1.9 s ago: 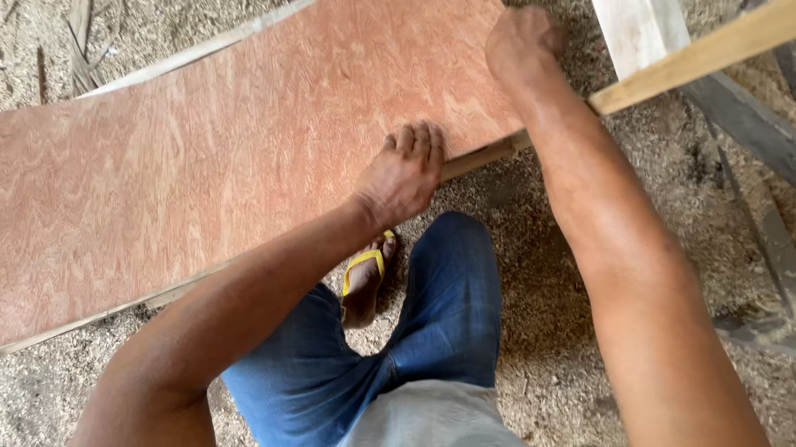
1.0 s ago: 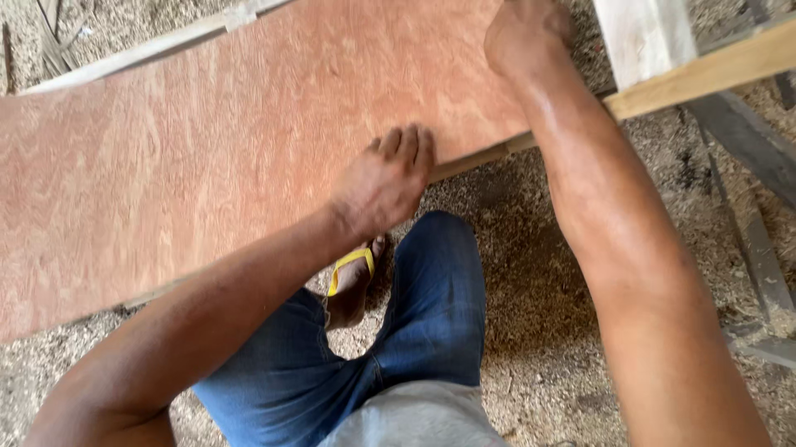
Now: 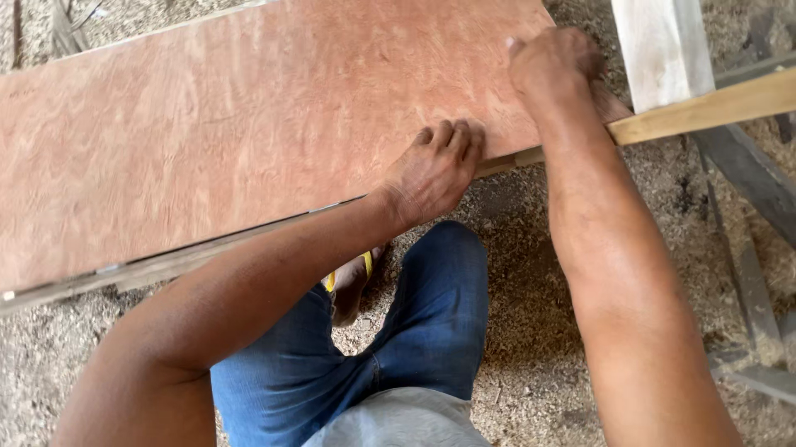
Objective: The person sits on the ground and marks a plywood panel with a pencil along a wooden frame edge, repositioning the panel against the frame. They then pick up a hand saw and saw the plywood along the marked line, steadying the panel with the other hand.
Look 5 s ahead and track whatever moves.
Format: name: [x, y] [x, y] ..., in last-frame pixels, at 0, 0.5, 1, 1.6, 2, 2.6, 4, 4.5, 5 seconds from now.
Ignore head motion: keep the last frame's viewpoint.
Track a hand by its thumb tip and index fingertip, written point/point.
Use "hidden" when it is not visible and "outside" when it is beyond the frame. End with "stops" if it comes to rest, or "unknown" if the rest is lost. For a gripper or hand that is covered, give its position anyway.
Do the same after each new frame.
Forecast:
reddish plywood panel: [255, 124] [192, 139] [184, 101] [165, 116] [162, 116] [193, 129] [234, 142] [224, 146] [213, 158]
left hand: [466, 167]/[474, 124] [341, 170]/[358, 117] [263, 145]/[259, 108] [281, 132]/[262, 118] [281, 129]/[260, 104] [309, 168]/[305, 126] [467, 91]/[443, 45] [471, 94]/[446, 40] [452, 211]/[491, 114]
right hand: [520, 45]/[558, 81] [394, 82]/[435, 60] [347, 121]/[319, 110] [373, 121]/[332, 111] [380, 123]/[334, 108] [356, 135]/[330, 123] unknown

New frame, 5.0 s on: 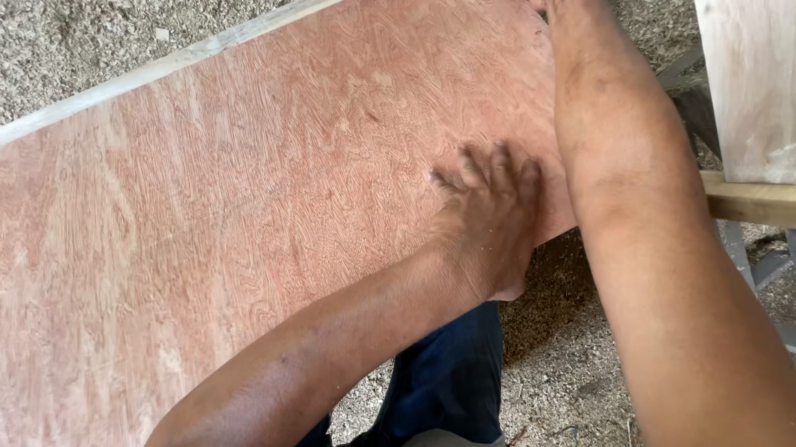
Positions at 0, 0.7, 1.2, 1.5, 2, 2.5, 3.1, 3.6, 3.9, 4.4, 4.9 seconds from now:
reddish plywood panel: [187, 248] [184, 254] [177, 251] [177, 254] [183, 250] [176, 250] [183, 234] [183, 235] [184, 237] [176, 243] [90, 273]
left hand: [499, 275]/[527, 158] [492, 275]/[519, 161] [472, 269]/[520, 155] [477, 277]/[521, 154] [494, 275]/[523, 153] [485, 264]/[518, 151] [482, 262]/[518, 146] [484, 266]/[518, 146] [482, 265]/[518, 148] [488, 265]/[514, 147] [320, 256]/[253, 198]

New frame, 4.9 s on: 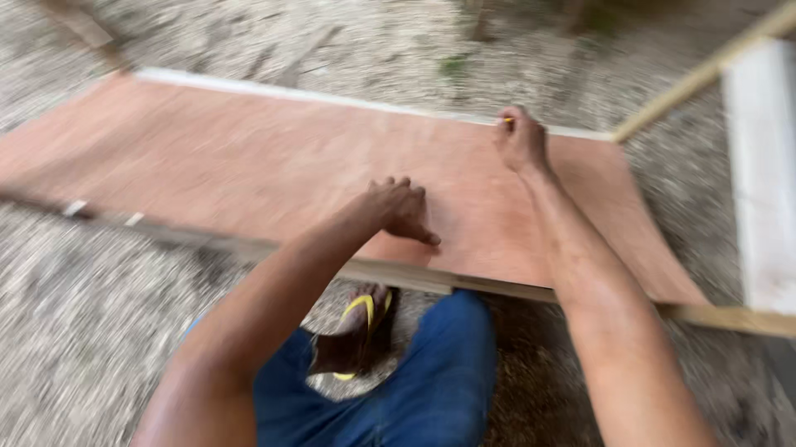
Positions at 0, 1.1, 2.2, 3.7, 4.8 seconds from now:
reddish plywood panel: [330, 180] [263, 158] [219, 144] [283, 173] [232, 154]
short yellow pencil: [506, 120] [146, 57] [158, 64] [267, 102] hidden
left hand: [437, 249]/[417, 202] [165, 135]/[159, 129] [154, 128]/[157, 127] [177, 159]/[181, 155] [233, 233]/[242, 189]
right hand: [498, 120]/[502, 115] [132, 54]/[134, 56] [147, 64]/[150, 63] [249, 112]/[271, 102] [254, 228]/[250, 180]

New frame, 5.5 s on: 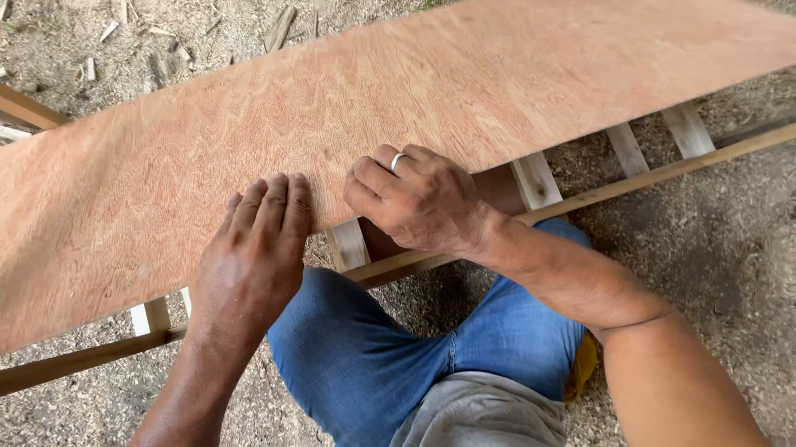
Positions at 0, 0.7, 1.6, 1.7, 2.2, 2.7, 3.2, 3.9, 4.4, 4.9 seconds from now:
reddish plywood panel: [354, 124] [367, 125] [68, 156] [137, 139] [328, 123] [310, 133] [329, 148] [342, 163] [345, 171] [332, 169]
left hand: [294, 221]/[294, 172] [311, 217]/[313, 172] [217, 75]/[236, 28] [310, 110]/[299, 39] [403, 241]/[363, 133] [260, 189]/[232, 189] [273, 208]/[241, 197] [288, 223]/[253, 209] [256, 273]/[220, 267] [255, 276]/[219, 266]
right hand: [366, 197]/[362, 180] [375, 185]/[379, 178] unknown

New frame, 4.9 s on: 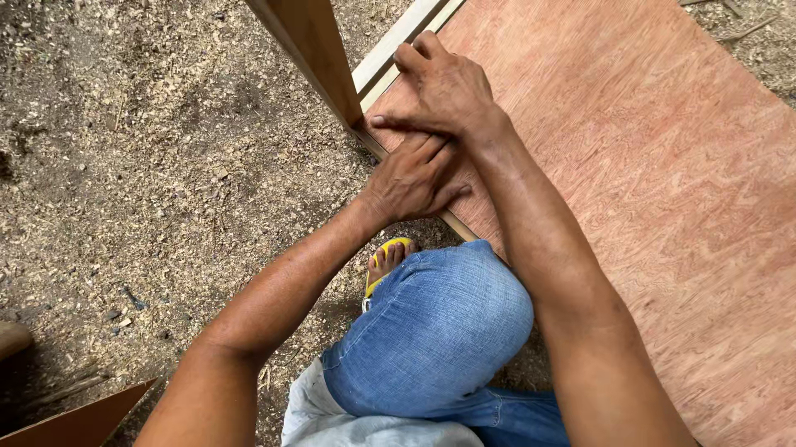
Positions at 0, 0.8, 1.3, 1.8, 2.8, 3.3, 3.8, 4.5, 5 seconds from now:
reddish plywood panel: [672, 236] [662, 207] [666, 197] [665, 201] [657, 179] [664, 197] [684, 211] [689, 191] [690, 194]
short yellow pencil: hidden [392, 105] [391, 112] [392, 113] [391, 108] [390, 114] outside outside outside
left hand: [466, 186]/[455, 138] [440, 175]/[438, 163] [440, 181]/[435, 171] [440, 181]/[435, 169] [439, 178]/[434, 169] [433, 178]/[433, 165] [450, 149]/[455, 129] [469, 128]/[474, 101] [465, 132]/[472, 105]
right hand: [377, 126]/[401, 62] [384, 114]/[380, 105] [378, 117]/[380, 108] [382, 117]/[382, 110] [377, 117]/[382, 107] [373, 118]/[382, 114] outside outside outside

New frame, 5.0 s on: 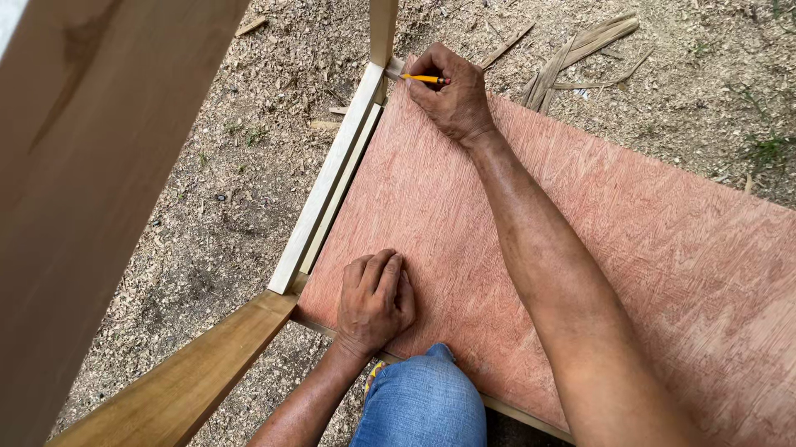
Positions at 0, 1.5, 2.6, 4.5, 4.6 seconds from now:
reddish plywood panel: [622, 292] [642, 316] [618, 311] outside outside
short yellow pencil: [423, 78] [447, 165] [436, 229] outside outside
left hand: [399, 276]/[397, 253] [403, 267]/[400, 251] [444, 289]/[435, 270] unknown
right hand: [408, 80]/[415, 81] [433, 162]/[437, 156] [416, 235]/[420, 231] outside outside

